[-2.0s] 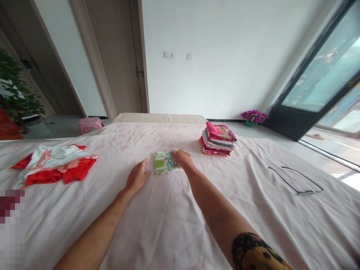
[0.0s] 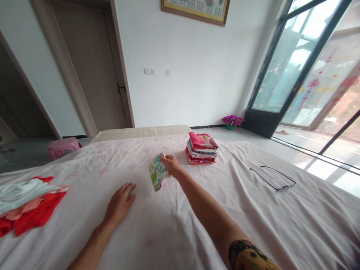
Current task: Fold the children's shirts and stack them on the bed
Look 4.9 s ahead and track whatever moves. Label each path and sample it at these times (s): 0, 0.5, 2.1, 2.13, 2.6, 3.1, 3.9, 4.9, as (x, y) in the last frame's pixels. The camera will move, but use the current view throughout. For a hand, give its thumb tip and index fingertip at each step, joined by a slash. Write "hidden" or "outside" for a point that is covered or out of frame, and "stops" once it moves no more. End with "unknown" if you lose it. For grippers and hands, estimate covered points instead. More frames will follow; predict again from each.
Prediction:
folded green patterned shirt: (159, 170) (196, 128) (199, 135) (199, 135) (200, 136) (200, 136) (197, 138) (202, 138)
white shirt with orange trim: (24, 196) (24, 196) (24, 196) (24, 196) (24, 196) (24, 196) (24, 196) outside
left hand: (133, 193)/(135, 186) (133, 193)/(136, 185) (134, 193)/(137, 185) (134, 193)/(137, 185) (135, 193)/(137, 185) (134, 192)/(137, 185) (134, 192)/(138, 184) (71, 188)/(71, 182)
right hand: (160, 158)/(160, 162) (199, 122)/(200, 125) (196, 140)/(194, 129) (197, 141)/(195, 129) (209, 144)/(200, 135) (207, 143)/(201, 135) (192, 139)/(190, 135) (172, 180)/(170, 174)

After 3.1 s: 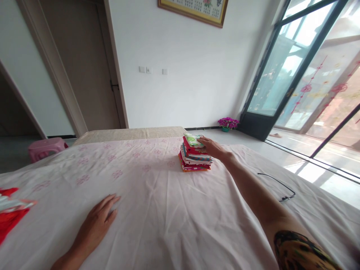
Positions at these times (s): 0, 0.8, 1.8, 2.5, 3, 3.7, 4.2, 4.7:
white shirt with orange trim: (10, 203) (10, 203) outside outside (93, 200) (96, 198) (90, 201) (91, 201)
left hand: (114, 208)/(119, 198) (114, 208)/(120, 197) (30, 207)/(32, 197) (35, 174)/(43, 173) (85, 208)/(86, 197) (84, 205)/(87, 197) (79, 206)/(84, 199) (78, 206)/(83, 200)
right hand: (202, 148)/(196, 139) (185, 143)/(184, 139) (161, 193)/(159, 184) (160, 195)/(158, 187) (160, 195)/(158, 187) (158, 201)/(152, 193) stops

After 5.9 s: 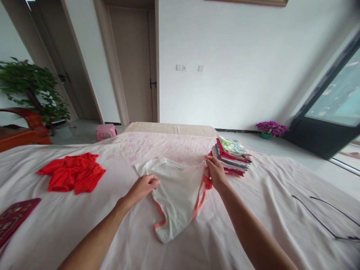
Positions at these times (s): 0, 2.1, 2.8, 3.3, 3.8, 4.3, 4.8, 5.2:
white shirt with orange trim: (177, 191) (170, 142) (168, 176) (169, 180) (168, 180) (166, 184) (167, 182) (169, 180)
left hand: (158, 181)/(159, 183) (136, 147)/(134, 144) (134, 194)/(134, 191) (160, 176)/(161, 173) (153, 163)/(150, 157) (159, 162)/(157, 156) (159, 164)/(155, 158) (156, 175)/(152, 167)
right hand: (205, 159)/(206, 159) (211, 144)/(208, 144) (218, 192)/(210, 190) (194, 184)/(190, 175) (199, 180)/(199, 172) (177, 161)/(179, 154) (177, 167)/(181, 158) (191, 179)/(194, 170)

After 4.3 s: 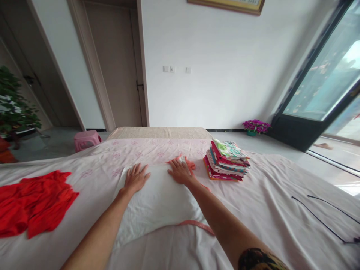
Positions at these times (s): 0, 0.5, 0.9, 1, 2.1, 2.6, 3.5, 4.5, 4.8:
left hand: (149, 174)/(146, 166) (148, 177)/(144, 170) (145, 192)/(140, 181) (139, 193)/(134, 182) (221, 249)/(218, 239) (216, 233)/(219, 237) (210, 221)/(212, 225) (169, 201)/(171, 193) (148, 208)/(148, 192)
right hand: (169, 171)/(171, 162) (170, 179)/(174, 167) (187, 192)/(189, 179) (196, 191)/(197, 179) (210, 194)/(209, 194) (212, 189)/(212, 192) (205, 180)/(206, 181) (194, 199)/(194, 184) (194, 206)/(193, 189)

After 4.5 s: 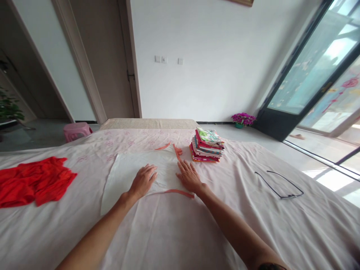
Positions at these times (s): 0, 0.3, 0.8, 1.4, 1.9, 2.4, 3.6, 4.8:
left hand: (157, 175)/(158, 170) (140, 182)/(140, 171) (126, 185)/(125, 174) (125, 184)/(125, 175) (124, 184)/(125, 175) (124, 184)/(125, 176) (103, 211)/(111, 207) (115, 172)/(114, 170)
right hand: (178, 174)/(178, 164) (177, 179)/(178, 167) (196, 176)/(195, 168) (196, 174)/(195, 174) (187, 171)/(187, 167) (174, 169)/(174, 163) (176, 188)/(174, 189) (177, 161)/(177, 159)

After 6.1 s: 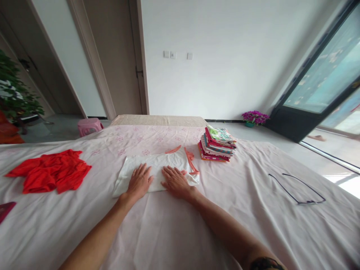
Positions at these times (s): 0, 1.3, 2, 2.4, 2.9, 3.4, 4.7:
left hand: (152, 176)/(151, 167) (139, 171)/(136, 163) (139, 171)/(136, 163) (131, 162)/(134, 159) (129, 158)/(132, 156) (122, 169)/(124, 168) (155, 173)/(160, 168)
right hand: (163, 183)/(161, 171) (185, 147)/(183, 143) (183, 155)/(180, 155) (180, 154)/(179, 152) (182, 154)/(180, 153) (188, 161)/(184, 161) (180, 167)/(174, 163)

